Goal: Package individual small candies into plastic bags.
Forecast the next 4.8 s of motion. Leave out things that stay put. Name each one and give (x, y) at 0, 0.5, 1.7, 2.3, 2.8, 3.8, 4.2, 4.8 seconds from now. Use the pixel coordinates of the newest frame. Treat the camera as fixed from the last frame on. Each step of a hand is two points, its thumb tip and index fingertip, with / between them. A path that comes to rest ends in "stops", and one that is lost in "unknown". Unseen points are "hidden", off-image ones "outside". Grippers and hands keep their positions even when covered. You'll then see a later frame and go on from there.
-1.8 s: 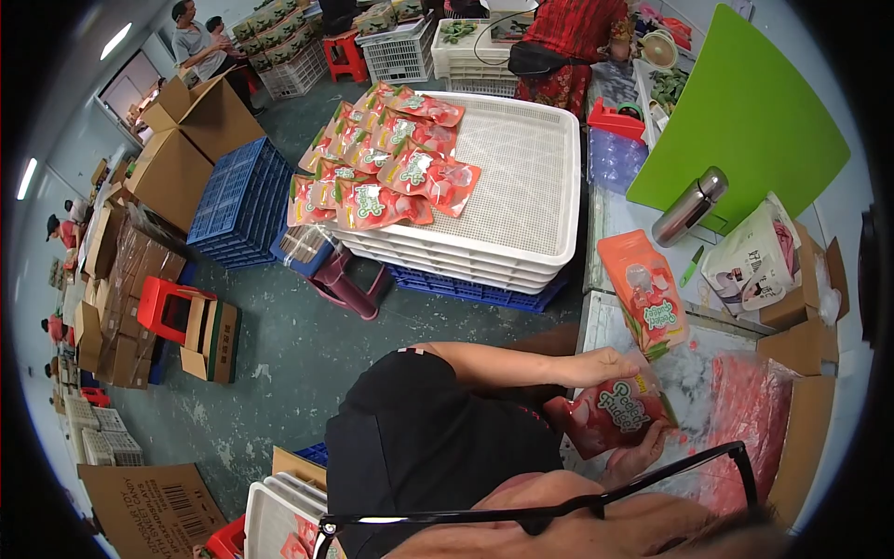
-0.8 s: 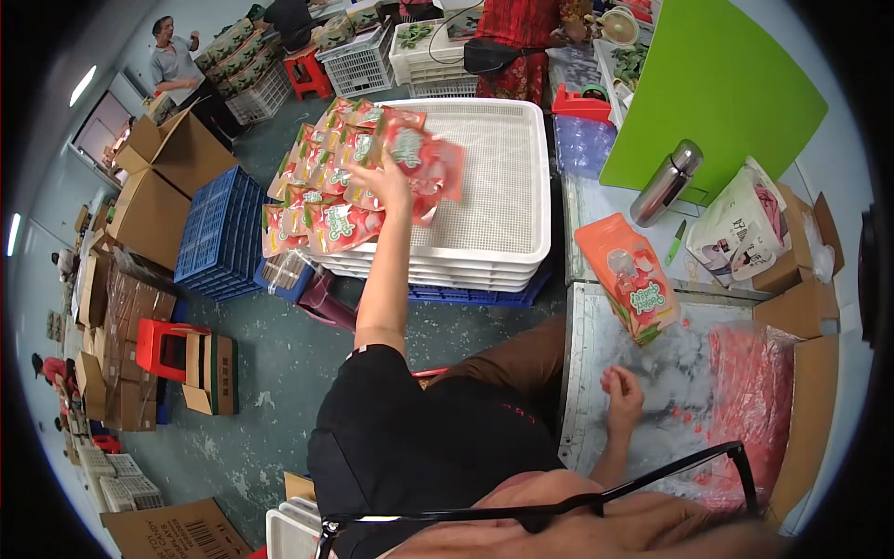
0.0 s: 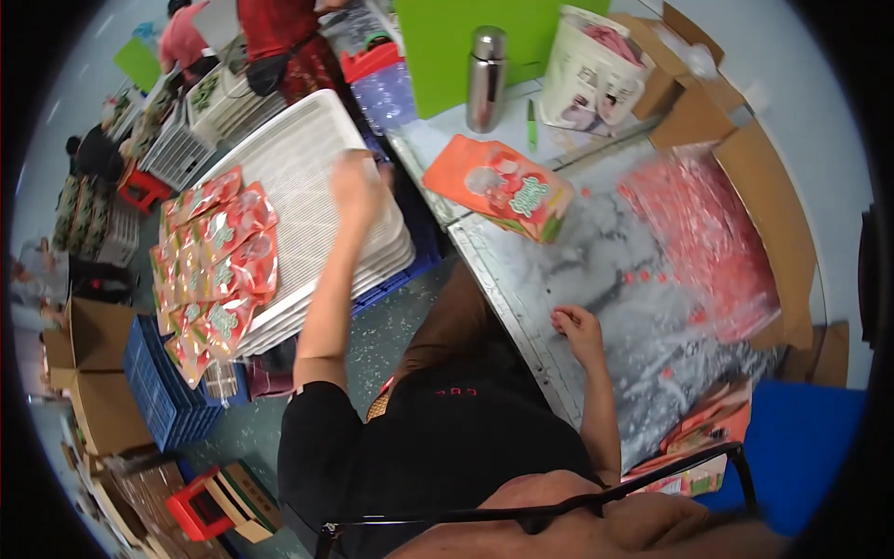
red fudge pouch: (499, 184) (496, 181) (522, 328) (536, 347) (500, 331) (494, 334) (487, 335) (482, 336)
handful of wrapped red candies: hidden hidden hidden hidden (658, 277) (627, 258) (602, 300) (602, 300)
left hand: (386, 172)/(372, 160) (545, 214)/(536, 209) (560, 316)/(554, 310) (520, 392)/(572, 344) (517, 349)/(538, 303) (511, 345)/(526, 303) (507, 347)/(527, 301) (498, 349)/(517, 300)
right hand: (559, 314)/(556, 312) (562, 321)/(559, 319) (525, 367)/(516, 337) (531, 377)/(517, 365) (593, 287)/(615, 268) (602, 262)/(607, 245) (655, 316)/(659, 293) (619, 299)/(628, 285)

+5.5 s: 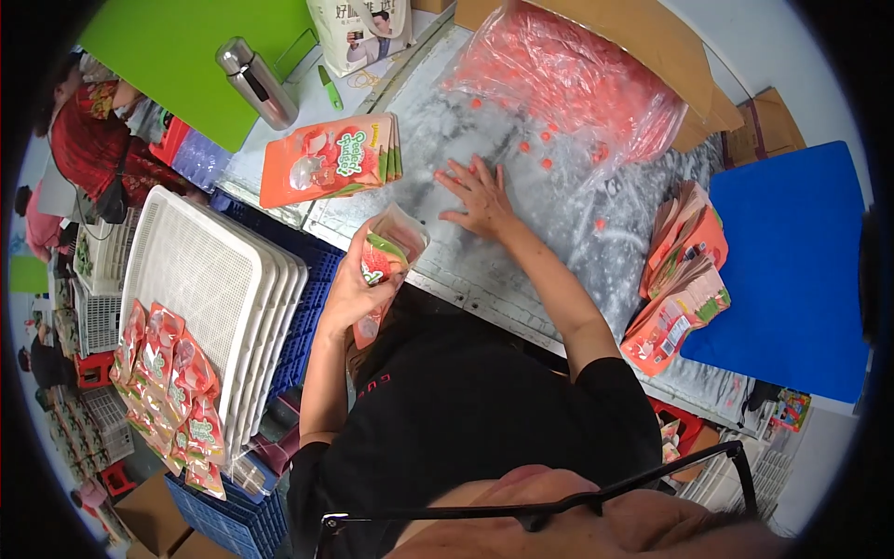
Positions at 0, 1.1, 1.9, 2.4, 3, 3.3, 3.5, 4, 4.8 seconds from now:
red fudge pouch: (383, 268) (419, 235) (407, 246) (398, 255) (403, 256) (422, 245) (422, 240) (443, 235) (420, 250)
handful of wrapped red candies: hidden (537, 149) (516, 141) (502, 210) (477, 229) (499, 237) (507, 218) (484, 212) hidden
left hand: (393, 281)/(376, 220) (438, 261)/(430, 197) (420, 256)/(385, 204) (419, 266)/(384, 223) (419, 267)/(381, 213) (435, 269)/(417, 210) (438, 267)/(431, 208) (459, 262)/(444, 197) (442, 263)/(403, 203)
right hand: (446, 218)/(442, 175) (461, 171)/(447, 170) (498, 162)/(506, 136) (539, 192)/(541, 170) (468, 260)/(464, 227) (484, 235)/(487, 228) (490, 220)/(491, 219) (486, 192)/(466, 191) (563, 99)/(582, 79)

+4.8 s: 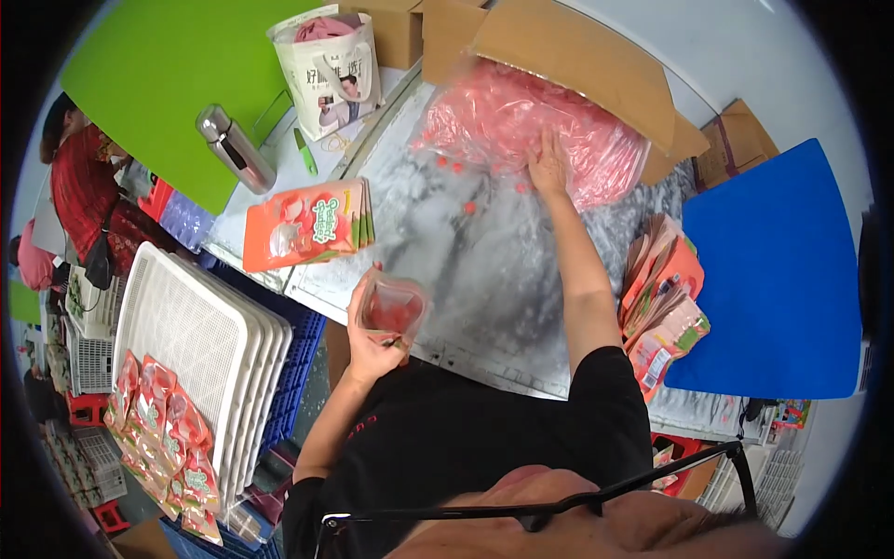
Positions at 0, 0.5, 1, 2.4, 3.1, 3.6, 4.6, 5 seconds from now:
red fudge pouch: (391, 316) (382, 319) (379, 324) (384, 318) (421, 296) (414, 279) (419, 324) (420, 323)
handful of wrapped red candies: hidden (481, 234) (472, 263) (475, 284) (462, 279) hidden hidden hidden
left hand: (413, 327)/(372, 273) (402, 337)/(362, 288) (400, 342)/(356, 295) (404, 337)/(366, 290) (441, 319)/(426, 265) (450, 299)/(401, 258) (443, 335)/(442, 292) (440, 327)/(440, 308)
right hand: (528, 150)/(546, 127) (491, 216)/(492, 191) (497, 248)/(500, 222) (476, 296)/(473, 264) (454, 275)/(454, 261) (441, 299)/(439, 278) (462, 343)/(465, 340) (454, 345)/(441, 324)

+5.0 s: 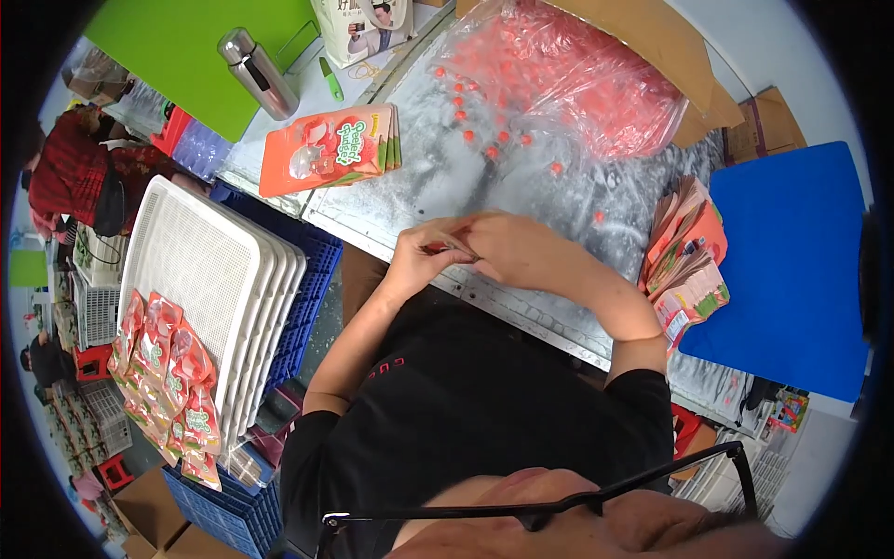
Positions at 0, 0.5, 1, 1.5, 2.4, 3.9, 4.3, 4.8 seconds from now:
red fudge pouch: (447, 247) (449, 248) (443, 247) (433, 246) (407, 248) (146, 324) (154, 348) (154, 348)
left hand: (467, 255)/(469, 234) (431, 228)/(443, 227) (422, 224)/(437, 229) (405, 220)/(426, 224) (391, 230)/(403, 233) (163, 293)/(145, 289) (176, 227)/(155, 214) (541, 89)/(541, 51)
right hand: (483, 272)/(472, 248) (488, 213)/(486, 209) (467, 216)/(460, 206) (459, 216)/(449, 209) (441, 213)/(434, 207) (486, 160)/(481, 164) (593, 73)/(605, 64) (652, 135)/(658, 130)

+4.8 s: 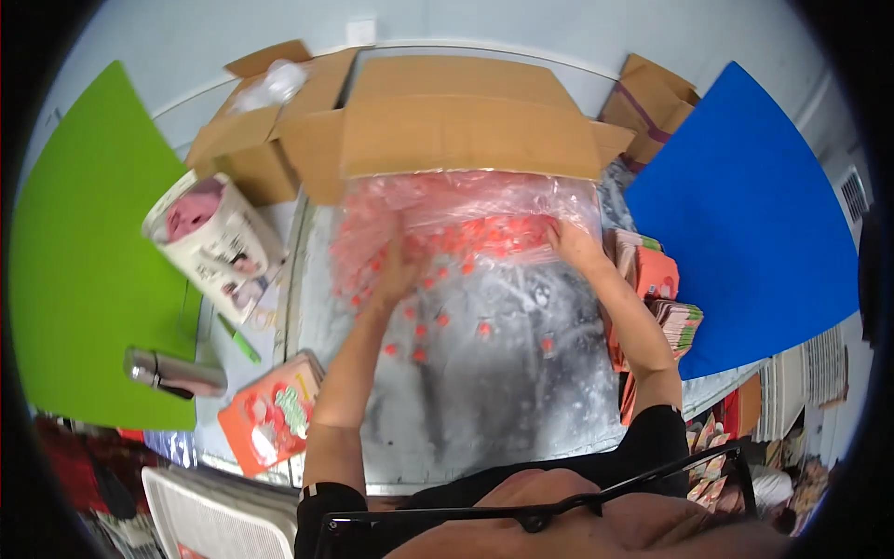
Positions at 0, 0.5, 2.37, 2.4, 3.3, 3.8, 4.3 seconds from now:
red fudge pouch: (271, 416) (271, 416) (275, 422) (274, 421) (352, 451) (418, 494) (417, 491)
large clear plastic bag of candies: (468, 217) (471, 212) (485, 361) stops
left hand: (429, 259)/(408, 215) (383, 195)/(391, 189) (319, 394)/(309, 400) (319, 396)/(313, 403) (389, 440)/(389, 447) (433, 471)/(412, 454) (424, 490)/(408, 448)
right hand: (554, 222)/(557, 210) (535, 173)/(533, 159) (430, 372)/(418, 348) (432, 373)/(420, 350) (409, 463)/(400, 458) (427, 497)/(416, 480) (421, 418)/(416, 394)

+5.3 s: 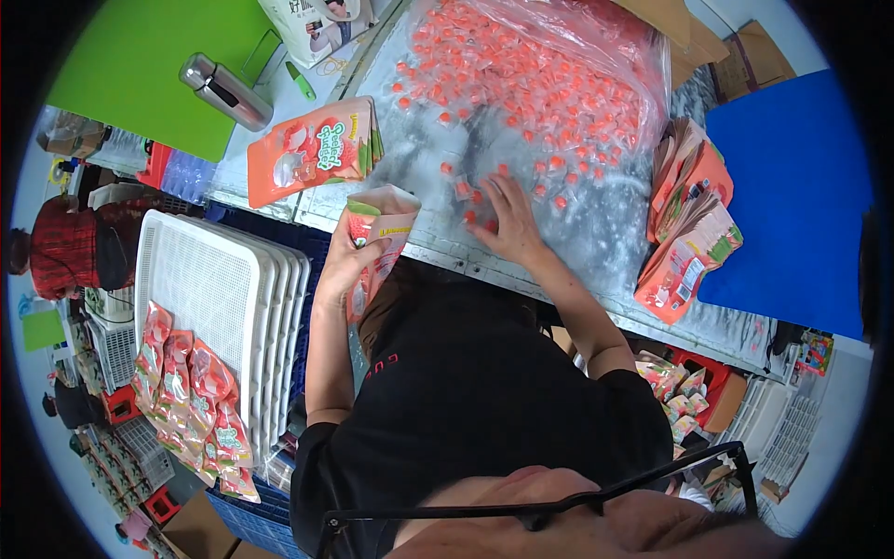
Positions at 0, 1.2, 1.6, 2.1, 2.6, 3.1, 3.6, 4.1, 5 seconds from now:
red fudge pouch: (374, 245) (371, 245) (369, 237) (395, 229) (417, 222) (400, 204) (379, 205) (386, 209) (420, 212)
handful of wrapped red candies: (475, 194) (484, 203) (457, 204) (459, 195) (465, 189) hidden hidden hidden hidden
handful of wrapped red candies: hidden (554, 183) (554, 183) (554, 183) (554, 183) (547, 174) (494, 202) (478, 199) (457, 178)
left hand: (386, 245)/(375, 204) (383, 244)/(373, 207) (388, 244)/(378, 197) (435, 245)/(431, 188) (461, 238)/(440, 177) (426, 224)/(373, 173) (405, 222)/(357, 180) (413, 227)/(366, 180) (459, 234)/(425, 172)
right hand: (475, 225)/(487, 177) (490, 224)/(491, 175) (448, 232)/(440, 205) (446, 200)/(450, 192) (475, 159)/(455, 159) (524, 184)/(534, 161) (528, 200)/(531, 169) (467, 226)/(461, 188) (459, 159)/(447, 154)

